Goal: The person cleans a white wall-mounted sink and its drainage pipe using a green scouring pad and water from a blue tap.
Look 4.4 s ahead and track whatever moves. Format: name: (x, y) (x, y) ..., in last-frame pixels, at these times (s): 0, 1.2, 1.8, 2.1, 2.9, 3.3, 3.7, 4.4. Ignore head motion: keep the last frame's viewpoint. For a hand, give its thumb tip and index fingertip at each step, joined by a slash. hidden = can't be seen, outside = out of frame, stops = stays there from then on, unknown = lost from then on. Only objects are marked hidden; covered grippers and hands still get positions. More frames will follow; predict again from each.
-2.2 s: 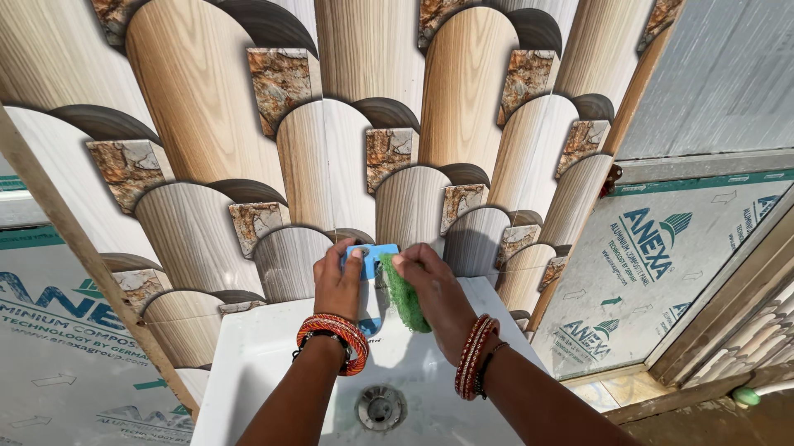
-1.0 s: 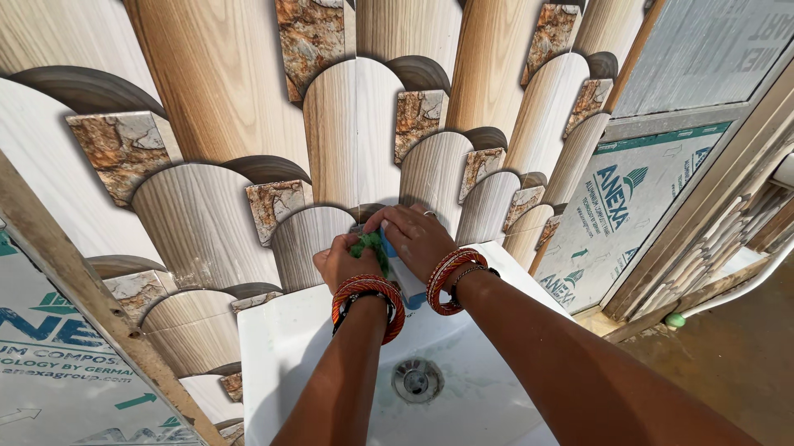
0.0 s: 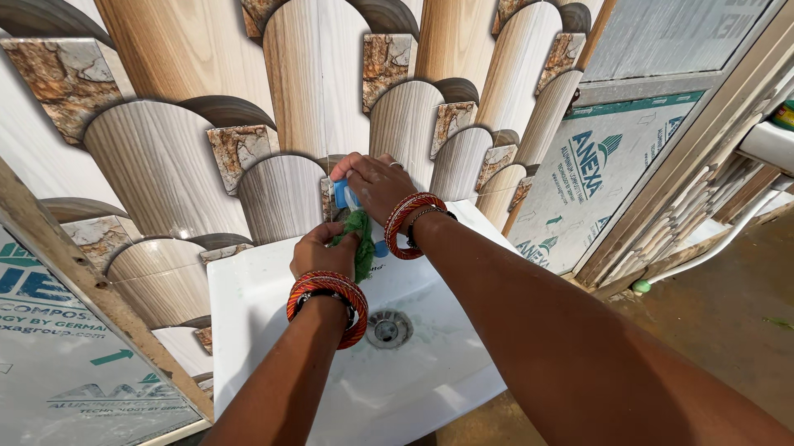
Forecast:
green scouring pad: (360, 242) (352, 248) (343, 219) (363, 253) (357, 248) (354, 247) (346, 224) (352, 225)
left hand: (357, 237)/(346, 231) (343, 247)/(343, 246) (343, 216)/(337, 216) (361, 246)/(352, 244) (360, 244)/(353, 244) (352, 236)/(346, 238) (346, 215)/(340, 218) (347, 215)/(342, 217)
right hand: (354, 171)/(342, 182) (349, 190)/(338, 198) (355, 192)/(344, 198) (351, 183)/(341, 191) stops

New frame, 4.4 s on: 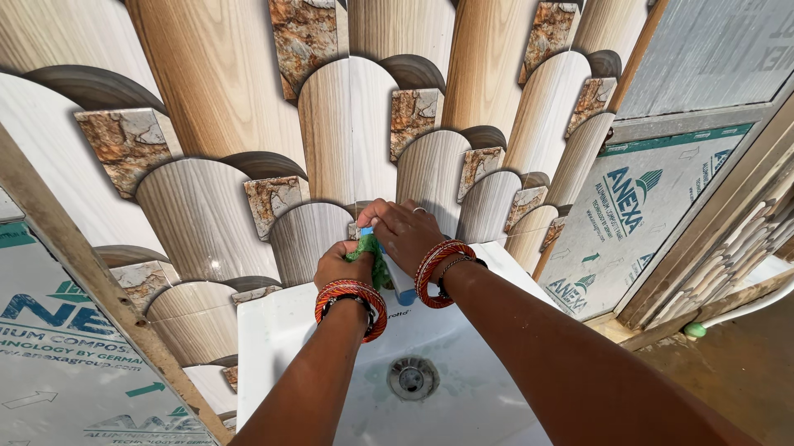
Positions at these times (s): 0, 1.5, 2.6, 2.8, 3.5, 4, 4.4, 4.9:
green scouring pad: (373, 259) (376, 190) (394, 228) (398, 258) (471, 245) (451, 252) stops
left hand: (369, 249)/(365, 250) (292, 188)/(336, 203) (388, 220)/(358, 240) (391, 226)/(362, 233) (386, 221)/(358, 230) (384, 221)/(352, 226) (386, 219)/(355, 225) (388, 214)/(360, 215)
right hand: (377, 221)/(366, 226) (369, 202)/(376, 198) (402, 223)/(407, 223) (394, 243)/(392, 250) (469, 259)/(478, 245) (459, 259)/(458, 240) (359, 297)/(362, 278) (449, 265)/(458, 243)

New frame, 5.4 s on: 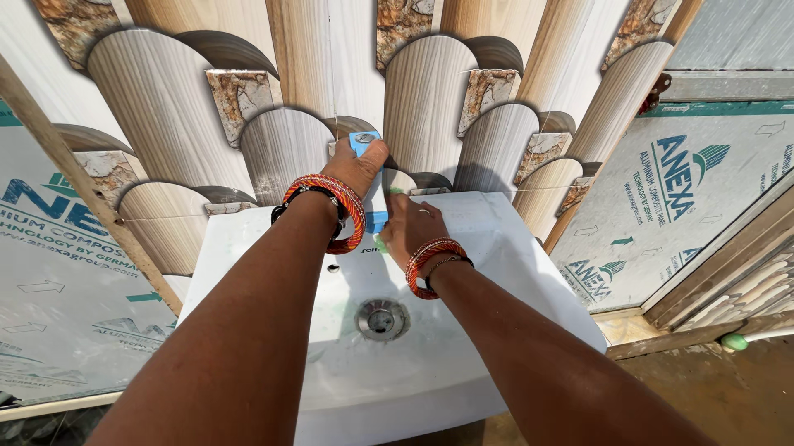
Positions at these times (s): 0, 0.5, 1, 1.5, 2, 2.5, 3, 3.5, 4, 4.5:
green scouring pad: (393, 195) (416, 288) (373, 292) (386, 313) (412, 303) (292, 365) (382, 362) (503, 358) (291, 387) (365, 345)
left hand: (386, 144)/(363, 146) (251, 317)/(254, 262) (238, 297)/(228, 242) (243, 298)/(238, 243) (243, 295)/(241, 245) (242, 288)/(237, 244) (256, 271)/(248, 236) (249, 328)/(257, 285) (235, 337)/(249, 306) (234, 356)/(239, 313)
right hand: (387, 226)/(392, 211) (416, 294)/(445, 284) (395, 303)/(389, 290) (403, 332)/(407, 312) (424, 325)/(423, 297) (261, 344)/(294, 327) (247, 365)/(268, 351) (496, 357)/(499, 350) (298, 393)/(311, 386) (350, 385)/(360, 377)

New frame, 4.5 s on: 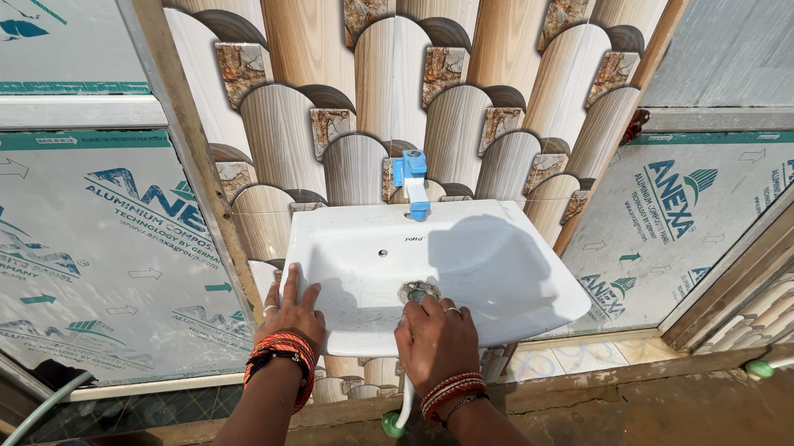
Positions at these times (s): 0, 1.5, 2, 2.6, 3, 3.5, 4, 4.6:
green scouring pad: (417, 299) (315, 324) (327, 289) (341, 300) (325, 309) (304, 321) (282, 333) (253, 341)
left hand: (316, 311)/(318, 282) (333, 263)/(349, 255) (336, 264)/(348, 266) (340, 268)/(355, 269) (343, 280)/(361, 275) (325, 278)/(338, 284) (336, 271)/(356, 272) (305, 247)/(340, 267)
right hand: (407, 325)/(412, 323) (309, 319)/(329, 323) (324, 290)/(341, 303) (324, 291)/(345, 308) (342, 291)/(365, 308) (353, 291)/(374, 305) (285, 349)/(279, 326) (255, 351)/(253, 334)

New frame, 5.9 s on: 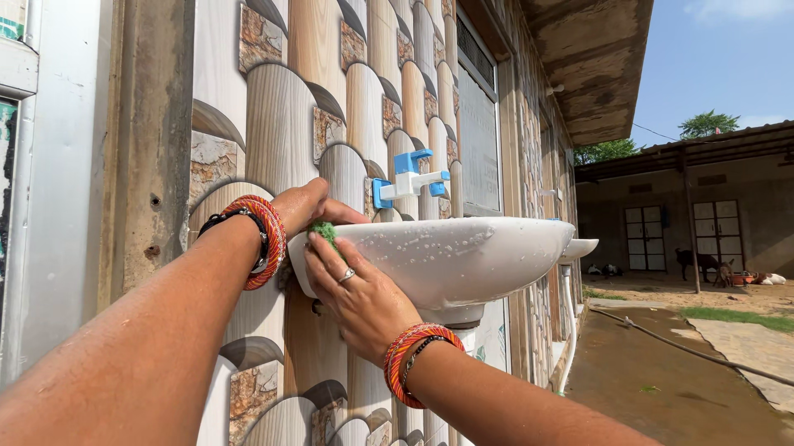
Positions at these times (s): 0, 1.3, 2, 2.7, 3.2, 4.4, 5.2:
green scouring pad: (324, 234) (327, 231) (484, 214) (552, 213) (563, 225) (434, 297) (524, 256)
left hand: (329, 188)/(363, 220) (342, 189)/(369, 227) (369, 228)/(380, 214) (483, 226)/(474, 221) (530, 229)/(469, 235) (540, 230)/(483, 234) (407, 195)/(409, 222)
right hand: (348, 316)/(323, 266) (330, 307)/(312, 257) (506, 215)/(484, 206) (565, 220)/(544, 209) (565, 245)/(559, 214) (469, 286)/(451, 267) (555, 246)/(560, 243)

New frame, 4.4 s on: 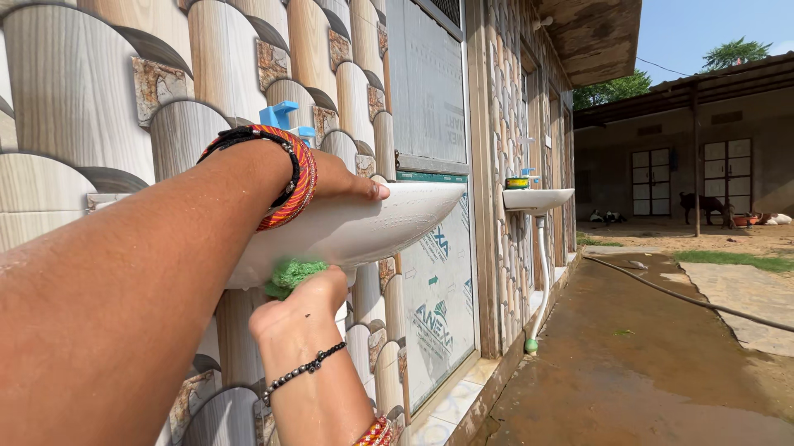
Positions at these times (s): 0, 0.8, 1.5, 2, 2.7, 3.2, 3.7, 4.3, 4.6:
green scouring pad: (295, 275) (373, 227) (234, 180) (192, 213) (121, 274) (127, 223) (135, 156) (276, 179) (338, 176)
left hand: (390, 198)/(353, 205) (203, 167)/(241, 197) (210, 191)/(247, 199) (186, 177)/(236, 188) (149, 168)/(213, 189) (176, 162)/(216, 195) (190, 193)/(213, 179) (260, 192)/(273, 186) (266, 187)/(277, 188)
right hand: (332, 262)/(322, 242) (394, 214)/(421, 210) (227, 225)/(230, 164) (233, 268)/(176, 247) (166, 316)/(144, 287) (147, 292)/(132, 263) (141, 219)/(124, 178) (302, 170)/(301, 182) (354, 167)/(343, 176)

